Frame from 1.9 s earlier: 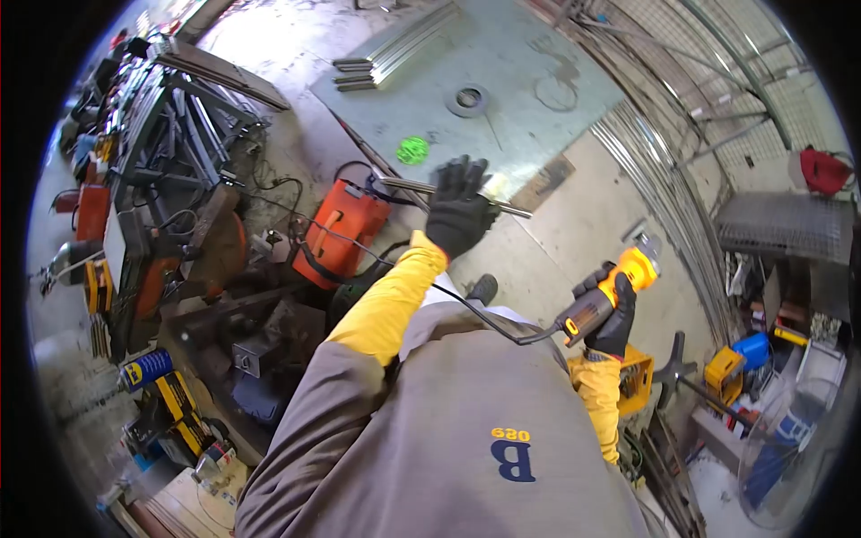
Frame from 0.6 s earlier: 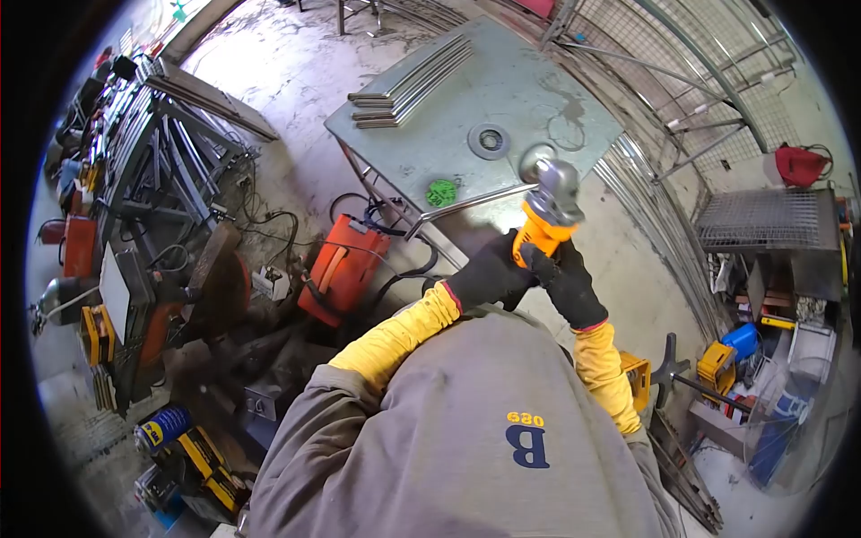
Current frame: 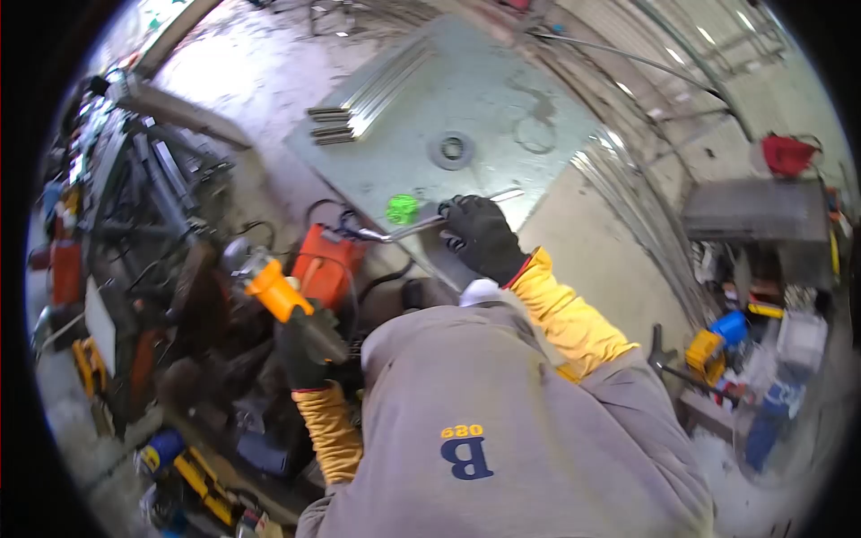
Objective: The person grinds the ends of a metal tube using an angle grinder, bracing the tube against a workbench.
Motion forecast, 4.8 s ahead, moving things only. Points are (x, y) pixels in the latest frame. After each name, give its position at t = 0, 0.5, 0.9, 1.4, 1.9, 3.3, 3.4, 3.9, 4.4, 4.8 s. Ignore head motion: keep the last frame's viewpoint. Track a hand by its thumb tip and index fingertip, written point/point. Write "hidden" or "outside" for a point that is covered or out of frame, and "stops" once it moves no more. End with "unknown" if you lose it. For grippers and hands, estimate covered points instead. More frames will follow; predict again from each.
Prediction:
orange angle grinder: (282, 299) (319, 345) (330, 337) (336, 306) (365, 300) (402, 294) stops
bent steel tube: (436, 221) (448, 177) (527, 177) (477, 264) (473, 285) (473, 271) stops
left hand: (290, 311)/(304, 299) (347, 355)/(356, 341) (334, 352)/(347, 328) (353, 331)/(344, 308) (376, 324)/(368, 292) (400, 313)/(394, 277) stops
right hand: (450, 235)/(445, 212) (455, 187)/(451, 187) (523, 173)/(504, 181) (471, 262)/(458, 274) (473, 281)/(464, 292) (474, 285)/(472, 278) (474, 286)/(472, 280) (480, 280)/(479, 286) (474, 287)/(474, 283) (474, 284)/(475, 281)

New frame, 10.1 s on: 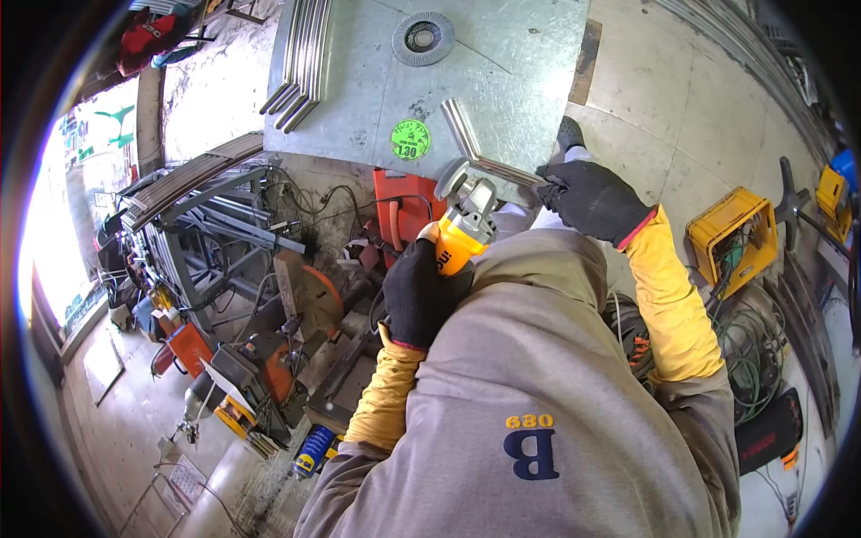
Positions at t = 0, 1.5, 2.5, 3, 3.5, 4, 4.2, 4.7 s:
orange angle grinder: (456, 242) (455, 245) (461, 236) (455, 245) (460, 237) (441, 261) stops
bent steel tube: (531, 180) (531, 179) (532, 180) (531, 177) (528, 179) (522, 201) (522, 204) (517, 217)
left hand: (467, 263)/(437, 226) (465, 268)/(436, 228) (472, 261)/(443, 221) (466, 267)/(437, 228) (472, 261)/(440, 220) (461, 284)/(428, 242) (461, 282)/(428, 240) (454, 282)/(427, 244)
right hand: (537, 189)/(542, 184) (544, 186)/(540, 190) (538, 191)/(538, 178) (538, 190)/(545, 186) (542, 194)/(539, 181) (542, 217)/(543, 205) (533, 222)/(534, 208) (526, 231)/(521, 206)

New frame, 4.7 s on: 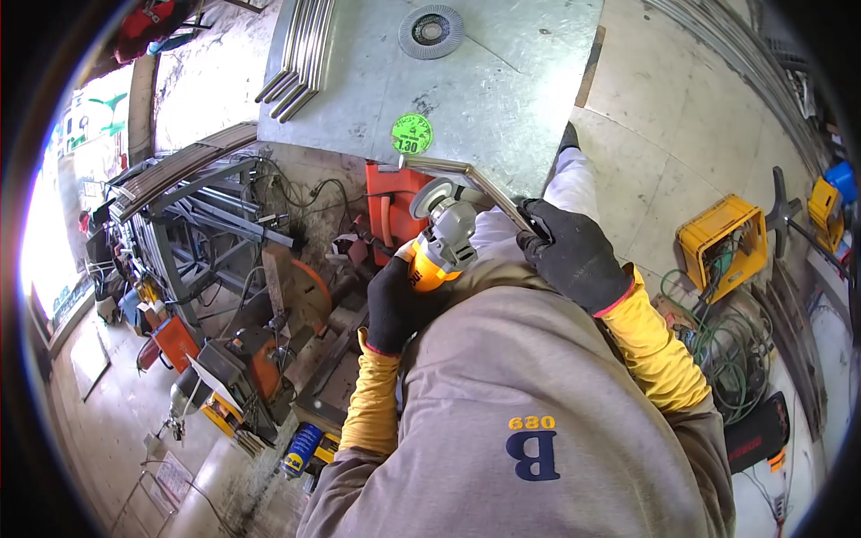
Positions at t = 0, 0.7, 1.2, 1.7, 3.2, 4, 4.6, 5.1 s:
orange angle grinder: (433, 261) (442, 252) (446, 250) (443, 251) (426, 246) (435, 240) stops
left hand: (451, 281)/(424, 242) (454, 272)/(425, 228) (459, 269)/(428, 228) (458, 278)/(429, 234) (435, 272)/(410, 227) (444, 267)/(424, 220) (439, 268)/(420, 218) (445, 264)/(425, 217)
right hand: (527, 232)/(523, 207) (520, 234)/(515, 211) (523, 230)/(521, 222) (526, 231)/(520, 207) (519, 226)/(510, 226) (522, 224)/(515, 228) stops

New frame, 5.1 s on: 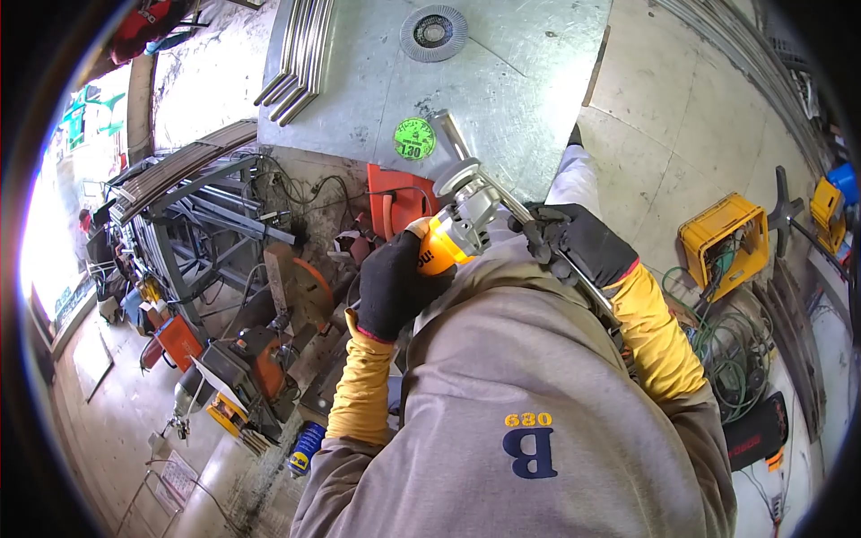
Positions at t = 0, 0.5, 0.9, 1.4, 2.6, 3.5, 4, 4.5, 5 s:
orange angle grinder: (441, 243) (436, 245) (449, 248) (434, 258) (437, 257) (433, 249) (433, 241) (417, 257) (352, 279)
bent steel tube: (525, 218) (525, 216) (519, 225) (507, 216) (507, 215) (510, 215) (511, 215) (532, 184) (493, 133)
left hand: (449, 270)/(428, 223) (444, 271)/(425, 222) (461, 276)/(434, 228) (451, 276)/(423, 236) (450, 276)/(420, 238) (443, 268)/(418, 227) (443, 260)/(417, 216) (437, 278)/(400, 240) (378, 288)/(359, 265)
right hand: (534, 227)/(520, 228) (529, 224)/(516, 232) (518, 241)/(517, 219) (514, 233)/(501, 229) (511, 222)/(503, 233) (519, 220)/(501, 224) (517, 215)/(494, 225) (536, 180)/(518, 198) (507, 122)/(494, 124)

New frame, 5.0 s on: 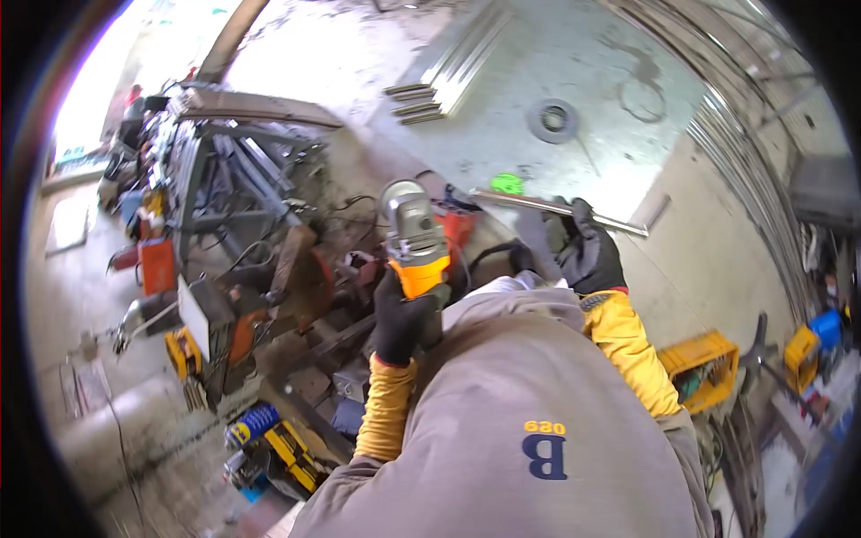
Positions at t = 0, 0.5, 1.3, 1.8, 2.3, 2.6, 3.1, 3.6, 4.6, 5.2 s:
orange angle grinder: (420, 272) (388, 266) (381, 268) (385, 277) (427, 279) (444, 277) (488, 299) (496, 296) (495, 289) (494, 286)
bent steel tube: (568, 211) (560, 188) (522, 182) (524, 180) (506, 191) (498, 191) (527, 176) (528, 174) (528, 168) (528, 165)
left hand: (440, 288)/(431, 263) (406, 279)/(399, 259) (394, 280)/(396, 263) (388, 292)/(406, 261) (439, 301)/(443, 274) (461, 302)/(445, 264) (493, 316)/(477, 280) (501, 317)/(488, 277) (486, 314)/(485, 268) (482, 310)/(483, 267)
right hand: (581, 207)/(572, 205) (557, 177)/(539, 175) (504, 165)/(485, 176) (621, 213)/(628, 191) (569, 251)/(570, 233) (561, 262)/(559, 250) (556, 265)/(557, 251) (553, 278)/(548, 268) (549, 262)/(545, 260) (551, 262)/(545, 256)

